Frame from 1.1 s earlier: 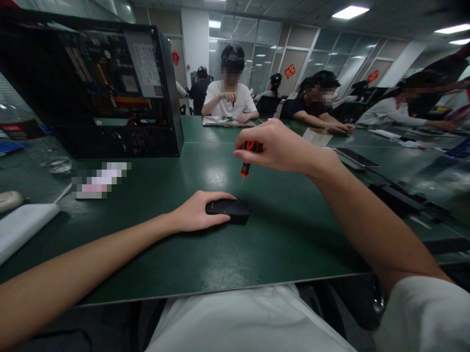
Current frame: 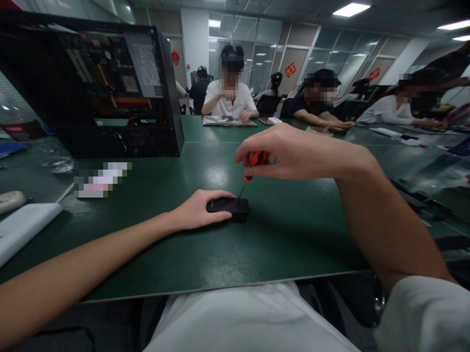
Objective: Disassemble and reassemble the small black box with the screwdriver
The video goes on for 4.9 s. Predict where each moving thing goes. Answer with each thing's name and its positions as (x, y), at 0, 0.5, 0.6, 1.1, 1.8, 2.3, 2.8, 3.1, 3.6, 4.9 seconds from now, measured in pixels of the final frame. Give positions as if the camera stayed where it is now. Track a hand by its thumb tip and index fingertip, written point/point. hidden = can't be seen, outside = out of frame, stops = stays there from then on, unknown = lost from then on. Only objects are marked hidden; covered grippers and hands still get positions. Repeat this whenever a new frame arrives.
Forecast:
orange and black screwdriver: (251, 169) (240, 179) (239, 180) (239, 179) (240, 178) (239, 179) (234, 181) (235, 181) (278, 198) (285, 204)
left hand: (233, 217)/(235, 201) (232, 217)/(236, 200) (232, 218)/(235, 200) (233, 217)/(236, 200) (233, 217)/(236, 201) (233, 214)/(236, 201) (228, 208)/(233, 209) (229, 210)/(231, 212) (234, 214)/(237, 198) (238, 216)/(236, 205)
right hand: (249, 173)/(239, 170) (237, 184)/(229, 185) (237, 185)/(228, 185) (238, 182)/(230, 183) (238, 181)/(231, 183) (234, 183)/(229, 183) (236, 188)/(220, 183) (242, 184)/(221, 182) (285, 203)/(271, 202) (285, 209)/(279, 208)

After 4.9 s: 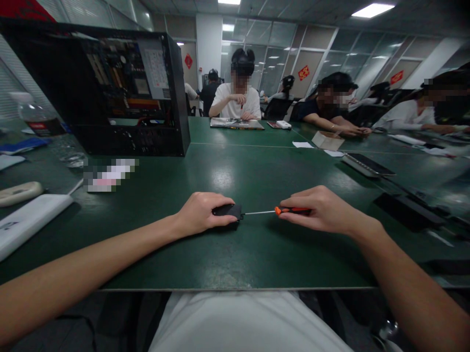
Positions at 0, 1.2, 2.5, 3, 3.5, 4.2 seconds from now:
orange and black screwdriver: (284, 210) (277, 214) (262, 211) (261, 211) (259, 205) (266, 200)
left hand: (235, 219)/(234, 208) (235, 221)/(234, 207) (217, 214)/(222, 201) (226, 217)/(227, 203) (228, 224)/(229, 206) (229, 220)/(229, 205)
right hand: (284, 215)/(278, 213) (276, 220)/(271, 217) (258, 219)/(255, 214) (259, 217)/(255, 212) (257, 211)/(255, 204) (266, 199)/(268, 200)

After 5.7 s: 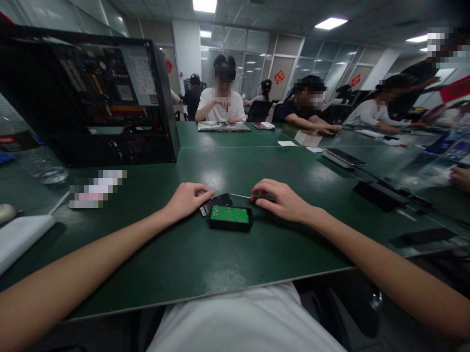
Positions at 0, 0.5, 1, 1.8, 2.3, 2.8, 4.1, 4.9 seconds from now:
orange and black screwdriver: (253, 198) (237, 249) stops
small black box with green circuit board: (231, 217) (249, 193) (340, 161) (340, 169) stops
flat black box lid: (217, 202) (217, 202) (223, 194) (235, 206) (271, 199) (342, 158) (337, 159) (336, 159)
left hand: (215, 193)/(212, 198) (217, 201)/(213, 206) (218, 192)/(216, 195) (234, 208)/(233, 205) (240, 224)/(244, 204) (243, 237)/(250, 234) (242, 237)/(244, 239) (239, 238)/(243, 240)
right hand: (254, 202)/(252, 196) (255, 198)/(247, 177) (339, 171)/(348, 171) (242, 204)/(244, 209) (278, 192)/(268, 195) (348, 167)/(350, 168) (338, 168)/(342, 165) (348, 169)/(348, 168)

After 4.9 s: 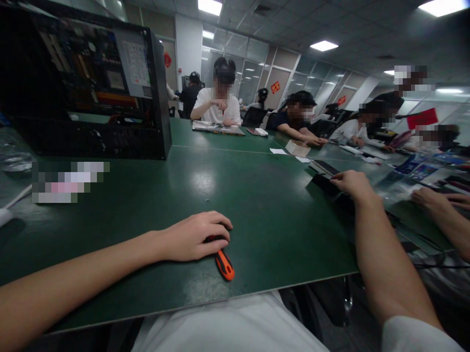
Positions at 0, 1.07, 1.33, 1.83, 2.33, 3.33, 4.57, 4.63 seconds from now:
orange and black screwdriver: (221, 259) (221, 259) (222, 258) (227, 235) (223, 205) (244, 188) (231, 190) (229, 191)
small black box: hidden hidden hidden (353, 205) (303, 199) (227, 218) stops
left hand: (226, 245)/(229, 247) (226, 245)/(229, 246) (221, 269)/(228, 254) (221, 240)/(233, 234) (214, 216)/(225, 204) (226, 225)/(228, 206) (224, 225)/(228, 210) (223, 225)/(227, 210)
right hand: (331, 181)/(332, 181) (320, 180)/(324, 175) (321, 182)/(324, 178) (353, 205)/(363, 210) (308, 203)/(313, 199) (257, 172)/(248, 177) (221, 186)/(216, 196) (223, 190)/(211, 200)

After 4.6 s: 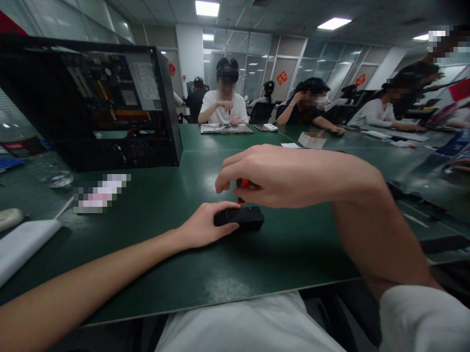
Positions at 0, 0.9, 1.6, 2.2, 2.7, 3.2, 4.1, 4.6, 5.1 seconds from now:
orange and black screwdriver: (242, 194) (246, 195) (247, 196) (258, 188) (266, 183) (265, 184) (254, 181) (254, 187) (252, 186)
left hand: (238, 225)/(241, 210) (238, 226)/(240, 210) (237, 226)/(240, 210) (246, 227)/(246, 213) (245, 229)/(246, 214) (247, 229)/(245, 215) (245, 227)/(244, 213) stops
right hand: (236, 192)/(225, 202) (244, 192)/(240, 202) (244, 189)/(241, 201) unknown

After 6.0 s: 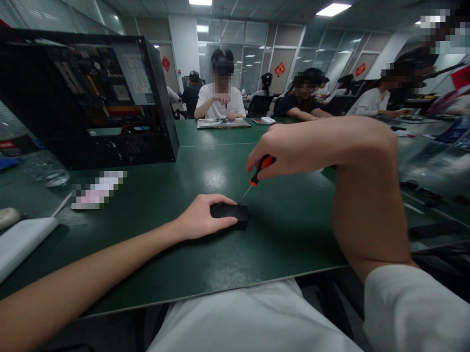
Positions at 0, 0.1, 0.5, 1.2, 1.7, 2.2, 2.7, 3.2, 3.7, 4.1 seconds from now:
orange and black screwdriver: (257, 180) (258, 180) (240, 178) (253, 180) (252, 195) (258, 199) (260, 195) (255, 196) (249, 204) (246, 205)
small black box: (230, 216) (225, 216) (222, 215) (218, 211) (218, 210) (218, 208) (218, 208) (218, 207) (221, 212) (221, 211)
left hand: (236, 220)/(236, 208) (232, 223)/(232, 210) (229, 221)/(231, 207) (228, 213)/(229, 202) (228, 214)/(230, 203) (228, 213)/(228, 201) (228, 213)/(227, 201) (228, 213)/(227, 201) (230, 217)/(231, 204) (228, 217)/(228, 205)

